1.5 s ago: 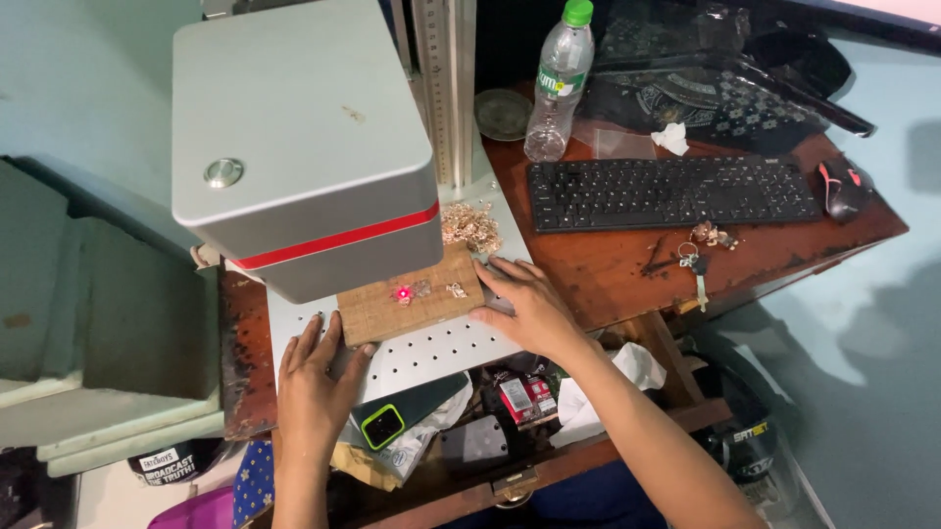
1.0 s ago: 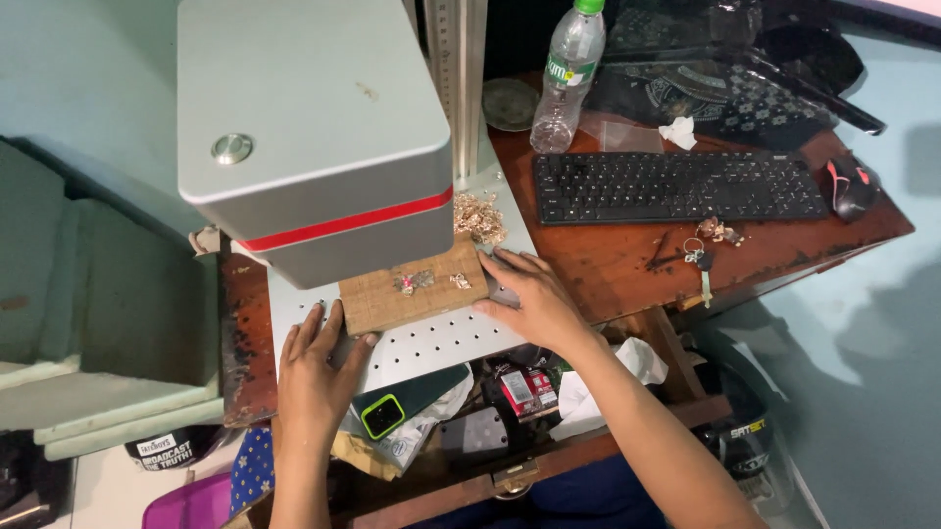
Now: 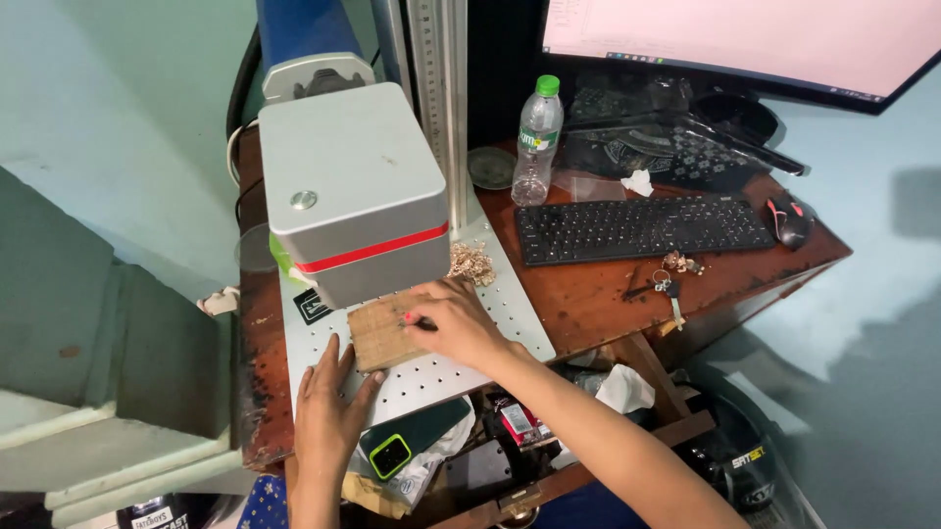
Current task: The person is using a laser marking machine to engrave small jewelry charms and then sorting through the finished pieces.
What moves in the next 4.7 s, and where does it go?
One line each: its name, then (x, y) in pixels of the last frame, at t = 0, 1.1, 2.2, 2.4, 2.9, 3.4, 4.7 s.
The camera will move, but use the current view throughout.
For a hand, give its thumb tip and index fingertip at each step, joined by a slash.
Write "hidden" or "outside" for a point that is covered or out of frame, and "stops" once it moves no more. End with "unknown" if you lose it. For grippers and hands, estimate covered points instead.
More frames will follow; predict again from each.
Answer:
small rose-gold charm: hidden (443, 304) (390, 369) (386, 371) (393, 373) (390, 377) (412, 330)
left hand: (379, 375)/(331, 335) (374, 379)/(331, 343) (379, 380)/(380, 368) (376, 377)/(389, 380) (394, 387)/(399, 370) (389, 384)/(395, 384) (375, 369)/(387, 357)
right hand: (408, 332)/(408, 324) (443, 306)/(441, 306) (399, 366)/(399, 364) (399, 363)/(399, 364) (397, 372)/(392, 376) (395, 376)/(387, 375) (411, 324)/(407, 324)

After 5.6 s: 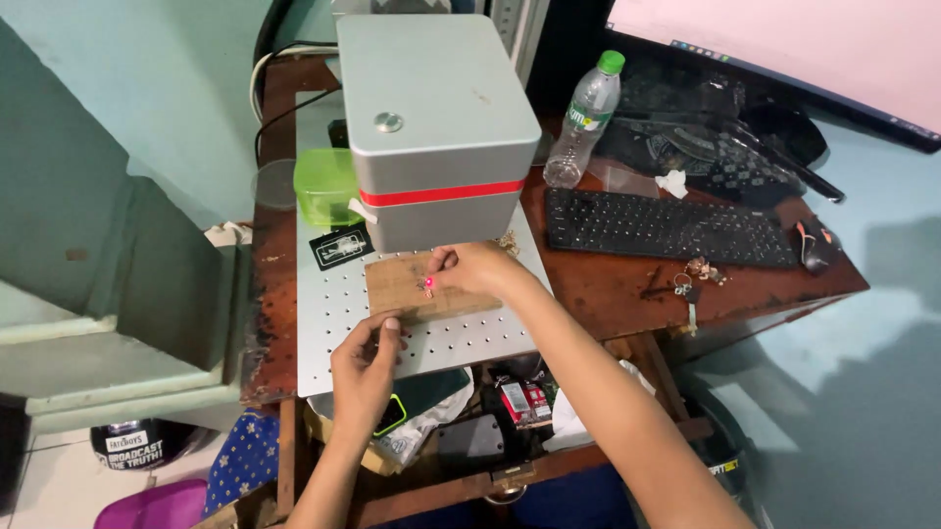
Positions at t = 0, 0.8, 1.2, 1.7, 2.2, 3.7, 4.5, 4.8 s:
left hand: (390, 321)/(399, 314) (395, 337)/(357, 293) stops
right hand: (430, 290)/(432, 276) (495, 317)/(509, 252) (498, 314)/(500, 272) (499, 319)/(502, 276) (499, 317)/(500, 275) (498, 314)/(500, 274) (499, 312)/(501, 270) (500, 316)/(505, 267)

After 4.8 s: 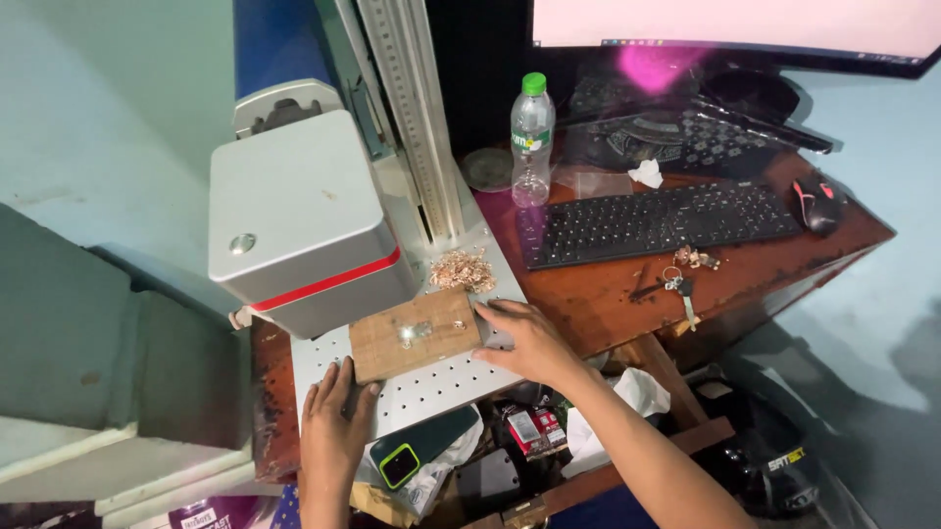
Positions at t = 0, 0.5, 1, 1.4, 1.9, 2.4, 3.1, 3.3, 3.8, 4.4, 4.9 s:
wooden block: (415, 335) (401, 339) (393, 340) (413, 334) stops
small rose-gold charm: (407, 336) (403, 336) (412, 301) (466, 274) hidden hidden hidden hidden hidden hidden hidden
small rose-gold charm: (459, 325) (459, 325) (459, 325) (459, 325) (443, 328) (405, 404) (387, 410) (386, 405) (398, 405) (409, 342) (406, 357)
left hand: (374, 389)/(346, 360) (374, 394)/(346, 362) (367, 394)/(339, 362) (372, 392)/(344, 359) (377, 398)/(352, 363) (406, 423)/(407, 398) (391, 414)/(390, 418) (386, 410)/(386, 415) (397, 415)/(389, 405) (391, 400)/(384, 386) (392, 408)/(385, 389)
right hand: (478, 354)/(478, 304) (401, 351)/(402, 332) (415, 304)/(417, 307) (466, 281)/(462, 267) (441, 336)/(437, 330) (401, 410)/(395, 384) (390, 417)/(384, 411) (392, 404)/(386, 405) (399, 404)/(394, 408) (410, 337)/(410, 339) (405, 353)/(403, 355)

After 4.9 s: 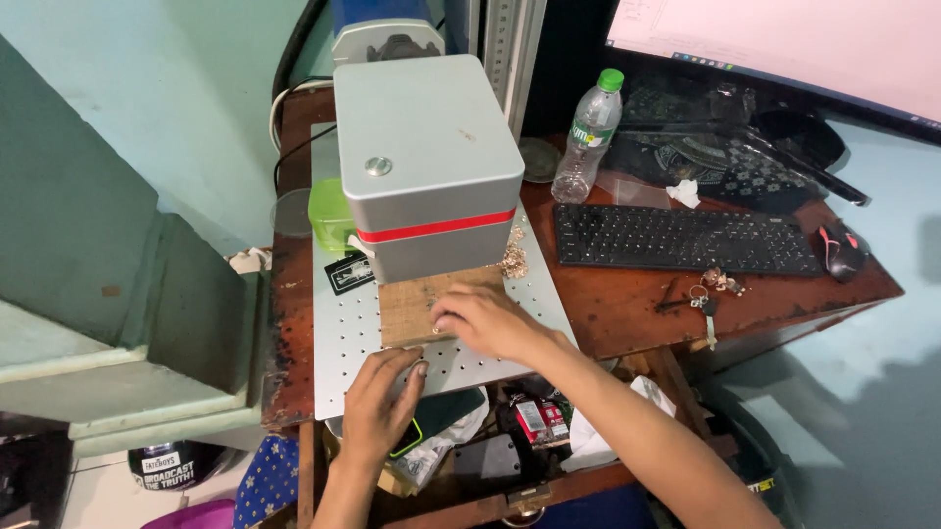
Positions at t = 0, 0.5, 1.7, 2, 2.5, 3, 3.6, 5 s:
small rose-gold charm: (437, 328) (424, 365) (445, 317) (440, 307) stops
left hand: (424, 374)/(420, 354) (424, 376)/(428, 356) (400, 356)/(401, 335) (398, 354)/(401, 337) (395, 352)/(402, 338) (379, 351)/(386, 339) (401, 356)/(375, 321) (403, 354)/(379, 327)
right hand: (439, 323)/(435, 325) (430, 363)/(420, 364) (448, 316)/(447, 316) (441, 304)/(441, 309) (438, 304)/(440, 306) (445, 294)/(448, 297) (499, 337)/(507, 285) (503, 334)/(507, 287)

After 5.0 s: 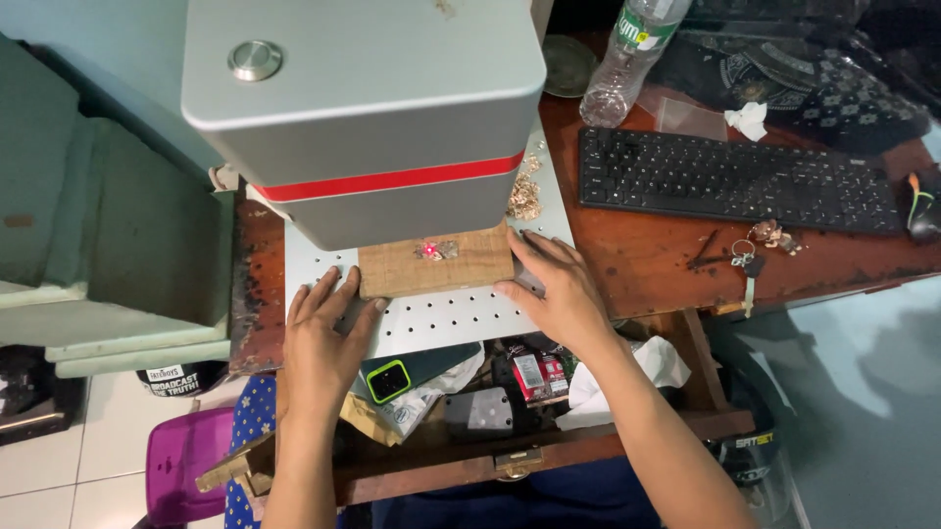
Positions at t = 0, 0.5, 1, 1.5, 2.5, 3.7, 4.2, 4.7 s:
wooden block: (435, 260) (435, 261) (436, 259) (442, 259) (423, 264) (301, 248) (332, 284) (353, 308)
small rose-gold charm: (431, 251) (431, 251) (431, 251) (431, 251) (524, 208) hidden hidden hidden
left hand: (383, 304)/(356, 271) (384, 304)/(356, 270) (383, 306)/(356, 272) (383, 307)/(354, 271) (379, 312)/(351, 269) (282, 276)/(280, 251) unknown
right hand: (501, 287)/(510, 232) (501, 288)/(510, 231) (503, 288)/(511, 230) (501, 292)/(518, 219) (508, 220)/(516, 201) (388, 329)/(384, 290) (498, 307)/(497, 298) (569, 159)/(593, 116)

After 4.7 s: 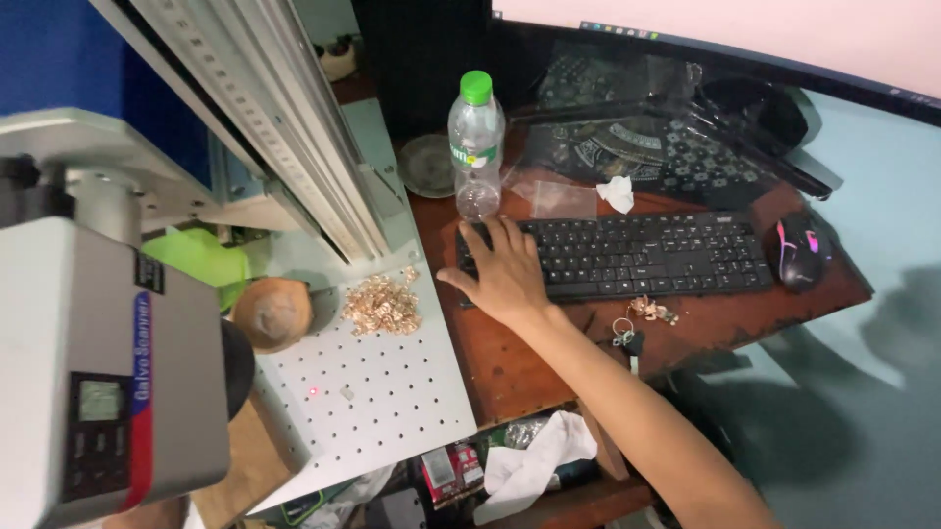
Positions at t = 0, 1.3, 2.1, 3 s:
pile of rose-gold charms: (382, 306) (365, 328) (386, 328) (390, 374)
left hand: outside/(154, 510) (95, 490)/(132, 499) (400, 338)/(357, 295) (328, 380)/(348, 343)
right hand: (443, 274)/(465, 225) (349, 357)/(338, 309) (376, 312)/(360, 289) (411, 294)/(344, 308)

